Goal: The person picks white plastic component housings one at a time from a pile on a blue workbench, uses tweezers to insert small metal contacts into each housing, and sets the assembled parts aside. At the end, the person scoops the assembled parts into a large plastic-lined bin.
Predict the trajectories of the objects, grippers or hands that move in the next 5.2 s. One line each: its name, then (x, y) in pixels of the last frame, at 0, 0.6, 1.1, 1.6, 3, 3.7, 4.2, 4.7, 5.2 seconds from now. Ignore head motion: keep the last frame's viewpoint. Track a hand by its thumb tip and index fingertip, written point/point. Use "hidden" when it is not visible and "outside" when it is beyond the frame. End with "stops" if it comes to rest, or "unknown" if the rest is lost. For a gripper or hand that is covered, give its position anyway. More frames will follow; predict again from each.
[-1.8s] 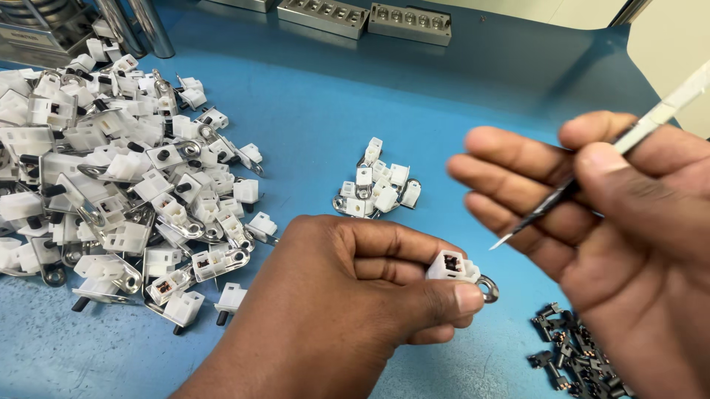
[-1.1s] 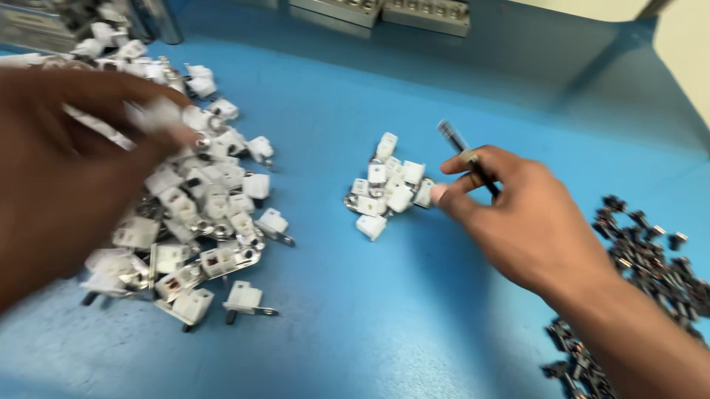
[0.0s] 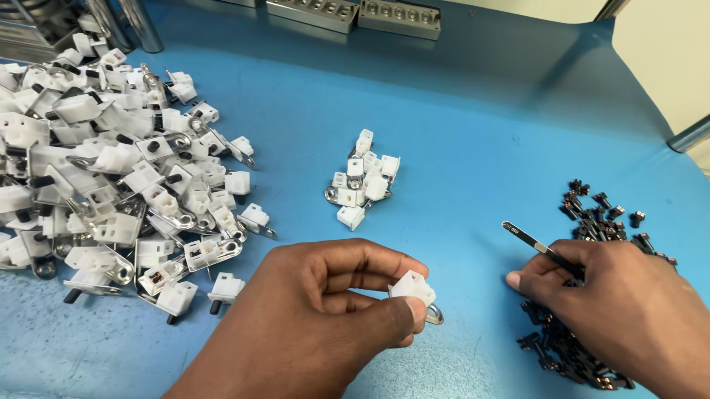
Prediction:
black metal tweezers: (546, 250) (559, 199) (579, 144) (511, 131) (557, 177) (561, 117) (533, 118) (520, 119) (404, 147)
white housing with metal tab: (413, 293) (442, 256) (451, 255) (410, 260) hidden hidden hidden hidden hidden
white housing with metal tab: (377, 188) (377, 188) (377, 188) (377, 188) (435, 274) (427, 235) (427, 230) (422, 239) (108, 119)
small black contact insert: hidden hidden hidden hidden (468, 244) (431, 226) (429, 220) hidden hidden
left hand: (408, 312)/(407, 288) (472, 279)/(463, 271) (480, 276)/(466, 263) (415, 268)/(413, 263) (480, 298)/(438, 312) (467, 258)/(434, 251) (468, 256)/(434, 255) (454, 260)/(428, 264) (159, 135)/(149, 117)
right hand: (519, 284)/(549, 297) (493, 223)/(500, 226) (592, 124)/(558, 116) (467, 133)/(442, 130) (487, 231)/(490, 226) (565, 133)/(524, 122) (528, 104)/(507, 92) (439, 142)/(429, 141) (388, 185)/(404, 166)

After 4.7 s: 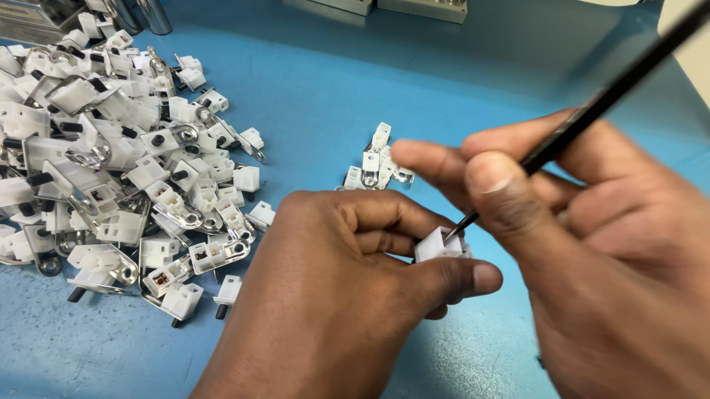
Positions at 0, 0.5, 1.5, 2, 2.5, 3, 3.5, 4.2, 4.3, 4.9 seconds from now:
black metal tweezers: (577, 124) (424, 141) (550, 323) (635, 257) (687, 232) (637, 345) (376, 185) (597, 293) (585, 267) (661, 219)
white housing with metal tab: (442, 246) (112, 104) hidden hidden hidden hidden hidden hidden hidden hidden
white housing with metal tab: (404, 173) (407, 165) (392, 373) (516, 355) (532, 367) (588, 386) hidden hidden hidden hidden
white housing with metal tab: hidden (386, 166) (386, 166) (386, 166) (386, 166) (386, 166) (386, 166) outside outside (518, 316)
small black contact insert: hidden hidden hidden (514, 315) (562, 367) hidden hidden hidden hidden hidden
left hand: (480, 277)/(450, 278) (164, 124)/(153, 104) outside/(436, 388) (568, 397)/outside outside/(548, 386) outside/(604, 389) (123, 103)/(117, 96) outside outside outside/(511, 291)
right hand: (474, 147)/(460, 144) (405, 181)/(422, 161) (537, 356)/(541, 330) (548, 290)/(551, 276) (640, 215)/(590, 210) (618, 220)/(531, 225) (378, 221)/(385, 204) (549, 329)/(540, 301) (547, 307)/(541, 279) (571, 264)/(566, 263)

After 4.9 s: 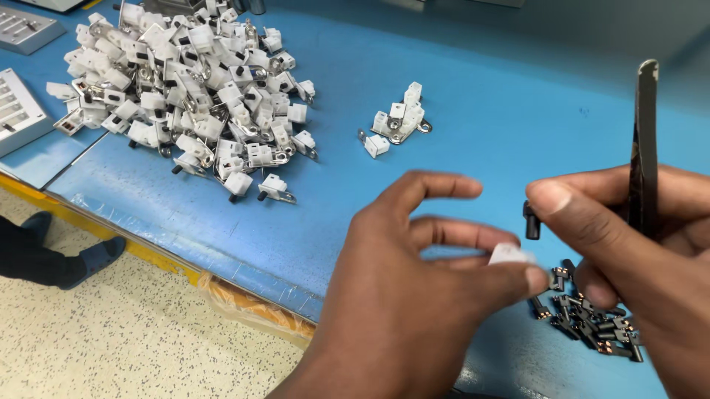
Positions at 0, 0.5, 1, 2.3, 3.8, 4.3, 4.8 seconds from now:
black metal tweezers: (645, 155) outside (620, 180) (527, 285) (621, 190) (629, 179) (596, 184)
white housing with metal tab: (510, 257) (528, 215) (551, 229) hidden hidden hidden hidden
white housing with metal tab: (376, 145) (376, 145) (376, 145) (484, 298) (506, 255) (515, 241) (496, 245)
small black contact insert: (532, 221) (534, 208) (555, 220) hidden hidden hidden hidden
small black contact insert: hidden hidden hidden hidden hidden (538, 236) (522, 240)
left hand: (541, 284)/(486, 205) (552, 235)/(514, 167) (558, 240)/(512, 166) (458, 261)/(457, 258) (530, 263)/(506, 261) (549, 263)/(516, 261) (538, 260)/(508, 257)
right hand: (552, 194)/(558, 205) (663, 136)/(619, 133) (640, 103)/(583, 113) (488, 329)/(487, 285) (558, 236)/(565, 259) (667, 151)/(645, 142) (595, 145)/(574, 144)

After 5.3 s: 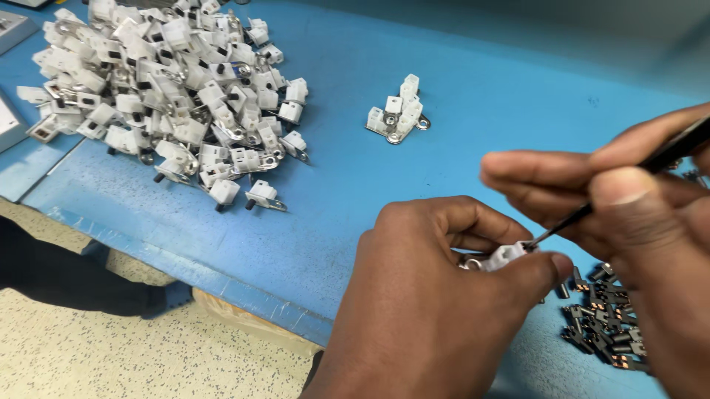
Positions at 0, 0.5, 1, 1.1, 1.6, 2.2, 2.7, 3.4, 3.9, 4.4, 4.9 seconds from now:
black metal tweezers: (623, 183) (648, 194) (654, 193) (650, 193) (659, 195) (408, 93) (547, 230) (638, 269) (661, 194) (545, 110) (457, 138)
white housing with metal tab: (505, 257) (515, 257) (513, 259) (521, 254) (535, 270) (300, 90) hidden hidden hidden hidden hidden
white housing with metal tab: (408, 115) (408, 115) (408, 115) (408, 115) (408, 115) (406, 117) (467, 257) (503, 293) (514, 278) (416, 243) (326, 129)
white housing with metal tab: (376, 120) (376, 120) (376, 120) (376, 120) (376, 120) (376, 120) (376, 120) (376, 120) (376, 120) (376, 120) (414, 173)
small black contact insert: (528, 246) (539, 250) (538, 254) (545, 249) hidden hidden hidden hidden hidden hidden hidden
left hand: (557, 268)/(518, 263) (561, 290)/(523, 264) (550, 287)/(522, 258) (559, 288)/(528, 256) (573, 285)/(538, 271) (292, 113)/(306, 70) (488, 268)/(464, 256) (545, 320)/(509, 302) (546, 310)/(508, 285) (417, 251)/(414, 229) (401, 209)/(391, 183)
right hand: (629, 141)/(601, 137) (660, 168)/(629, 160) (656, 153)/(624, 151) (673, 138)/(632, 137) (606, 141)/(584, 142) (421, 130)/(421, 106) (496, 258)/(500, 238) (555, 280)/(551, 258) (686, 166)/(658, 146) (505, 115)/(482, 110) (445, 203)/(453, 187)

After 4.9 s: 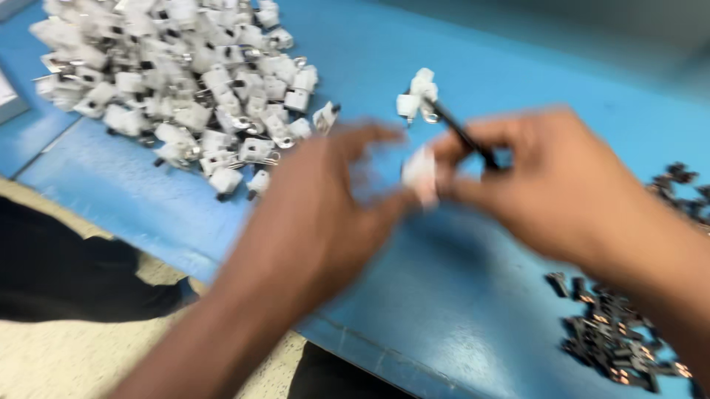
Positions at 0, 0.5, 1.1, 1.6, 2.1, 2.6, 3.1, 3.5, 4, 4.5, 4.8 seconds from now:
black metal tweezers: (466, 137) (563, 249) outside (588, 248) (637, 142) (573, 157) (413, 89) (410, 89) (606, 258) (631, 192) (642, 197)
white housing with metal tab: (419, 172) (486, 340) (569, 282) (506, 270) (513, 281) (489, 272) (312, 160) stops
white housing with metal tab: (407, 106) (407, 106) (407, 106) (407, 106) (407, 106) (407, 106) (407, 106) (402, 110) (463, 284) (529, 268) (536, 261)
small black contact insert: hidden hidden (573, 231) (540, 243) (508, 254) hidden hidden hidden hidden hidden hidden
small black contact insert: hidden hidden hidden hidden (572, 278) (572, 278) (572, 278) (572, 278) (572, 278) (552, 233) (548, 236)
left hand: (405, 208)/(396, 180) (511, 351)/(488, 341) (583, 283)/(536, 281) (530, 265)/(502, 265) (543, 291)/(497, 286) (518, 286)/(493, 279) (351, 165)/(330, 135) (404, 185)/(389, 179) (490, 300)/(476, 296) (554, 290)/(510, 291) (560, 280)/(513, 282)
right hand: (449, 204)/(459, 187) (551, 285)/(562, 264) (586, 197)/(594, 205) (567, 191)/(561, 190) (623, 155)/(587, 146) (503, 143)/(487, 143) (418, 124)/(430, 103) (407, 130)/(418, 108) (571, 285)/(574, 264) (588, 219)/(567, 219) (561, 207)/(568, 209)

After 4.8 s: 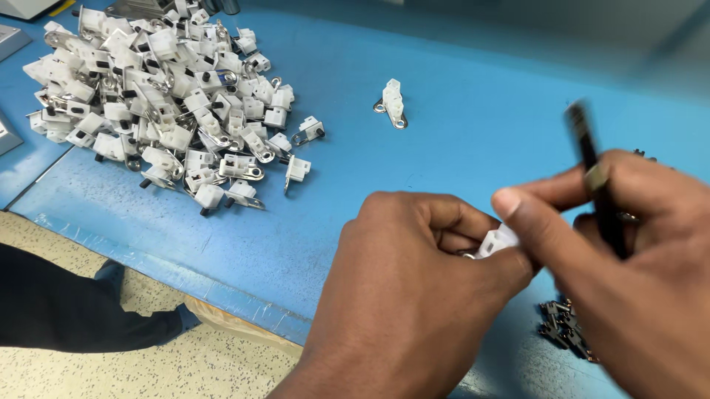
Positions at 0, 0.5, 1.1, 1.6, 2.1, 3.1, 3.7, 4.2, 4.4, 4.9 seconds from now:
black metal tweezers: (597, 181) (612, 162) (547, 112) (431, 112) (605, 240) (609, 246) (606, 273) (641, 163) (608, 154) (430, 69)
white housing with metal tab: (496, 243) (480, 237) (405, 224) (355, 193) (313, 166) (313, 166) (313, 166) (313, 166) (313, 166) hidden
white housing with metal tab: (395, 107) (395, 107) (395, 107) (400, 151) (436, 332) (489, 280) (477, 280) (499, 266) (491, 255) (350, 166)
small black contact insert: (518, 225) (500, 227) hidden hidden hidden hidden hidden hidden hidden hidden
small black contact insert: hidden hidden hidden hidden hidden (499, 248) (496, 267) (508, 258) (504, 246) hidden
left hand: (525, 261)/(487, 270) (505, 256)/(488, 250) (420, 231)/(412, 211) (382, 213)/(370, 181) (466, 353)/(459, 327) (519, 280)/(499, 294) (511, 293)/(487, 293) (550, 290)/(518, 285) (530, 291)/(489, 312) (376, 191)/(363, 179)
right hand: (526, 197)/(534, 199) (642, 114)/(616, 102) (526, 98)/(509, 95) (425, 164)/(434, 171) (568, 280)/(577, 263) (531, 263)/(529, 232) (522, 283)/(520, 253) (659, 128)/(622, 120) (599, 134)/(571, 133) (426, 98)/(430, 93)

